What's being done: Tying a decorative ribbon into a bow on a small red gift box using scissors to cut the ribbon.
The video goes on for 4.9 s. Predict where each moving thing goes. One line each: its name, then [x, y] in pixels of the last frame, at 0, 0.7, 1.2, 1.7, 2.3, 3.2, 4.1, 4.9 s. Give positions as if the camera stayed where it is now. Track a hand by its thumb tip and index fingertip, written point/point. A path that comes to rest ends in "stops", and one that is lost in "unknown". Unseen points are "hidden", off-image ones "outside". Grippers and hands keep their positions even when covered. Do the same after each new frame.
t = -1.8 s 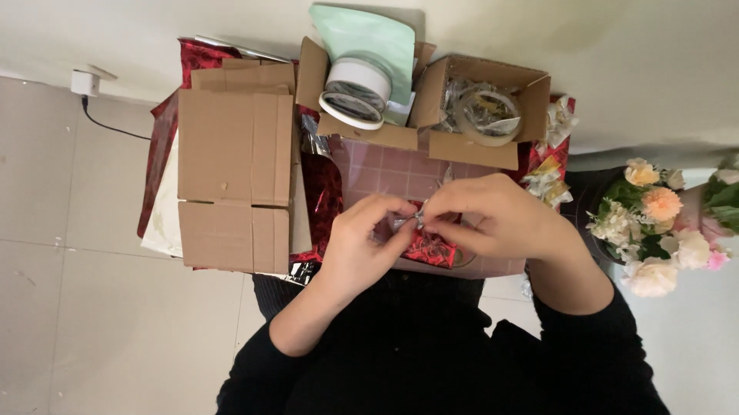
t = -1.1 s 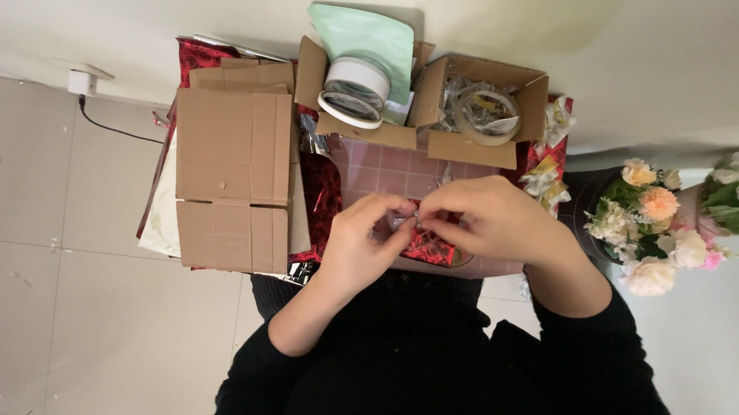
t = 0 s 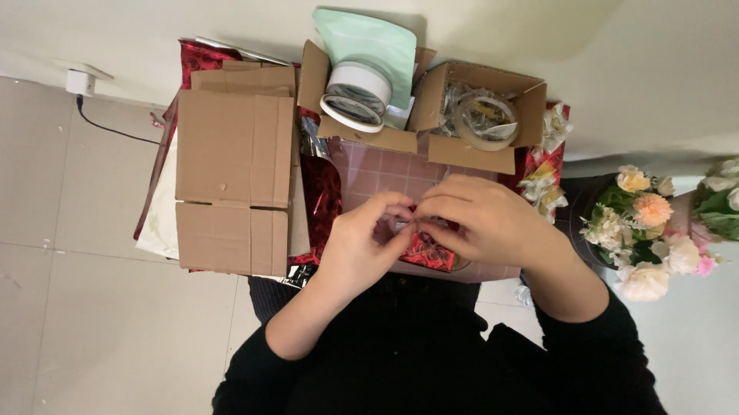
silver ribbon bow: [405, 222] [406, 224] [409, 226] [408, 227] [420, 216] [411, 226] [411, 232] [421, 216]
left hand: [414, 231]/[415, 206] [418, 235]/[410, 197] [421, 241]/[403, 210] [418, 230]/[413, 221] [418, 230]/[420, 226] [415, 234]/[401, 213] [417, 261]/[409, 219] [416, 230]/[415, 212]
right hand: [427, 226]/[414, 217] [427, 221]/[409, 204] [418, 213]/[415, 212] [411, 211]/[400, 196] [401, 201]/[400, 195] [428, 230]/[416, 218] [422, 235]/[421, 229] [426, 229]/[441, 192]

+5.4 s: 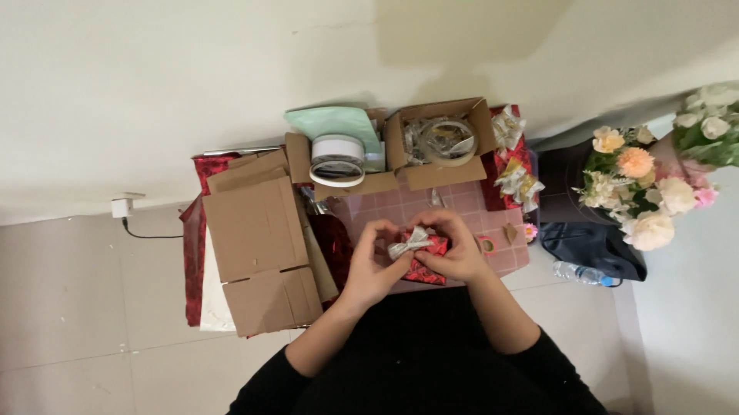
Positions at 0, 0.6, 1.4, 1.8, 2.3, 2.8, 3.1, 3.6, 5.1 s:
left hand: [414, 255]/[400, 231] [412, 260]/[382, 261] [417, 265]/[405, 264] [414, 271]/[398, 264] [417, 271]/[399, 261] [416, 270]/[390, 254] [420, 275]/[398, 248] [408, 243]/[410, 229] [413, 228]/[416, 204]
right hand: [415, 257]/[426, 224] [419, 258]/[427, 227] [419, 261]/[420, 243] [420, 264]/[423, 239] [418, 266]/[421, 238] [417, 265]/[420, 234] [431, 255]/[420, 227] [430, 259]/[431, 246] [454, 233]/[440, 221]

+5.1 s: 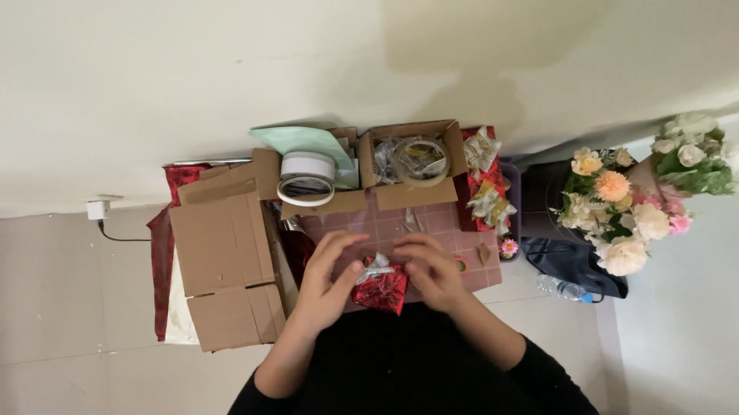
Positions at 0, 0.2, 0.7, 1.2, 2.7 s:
short silver ribbon strip: hidden hidden hidden [416, 240] [387, 390]
left hand: [361, 260]/[367, 235] [356, 216]/[380, 210] [353, 198]/[378, 194] [373, 266]/[377, 251] [388, 392]/[385, 395]
right hand: [408, 264]/[396, 250] [427, 219]/[419, 211] [388, 187]/[388, 180] [413, 235]/[415, 227] [389, 397]/[390, 399]

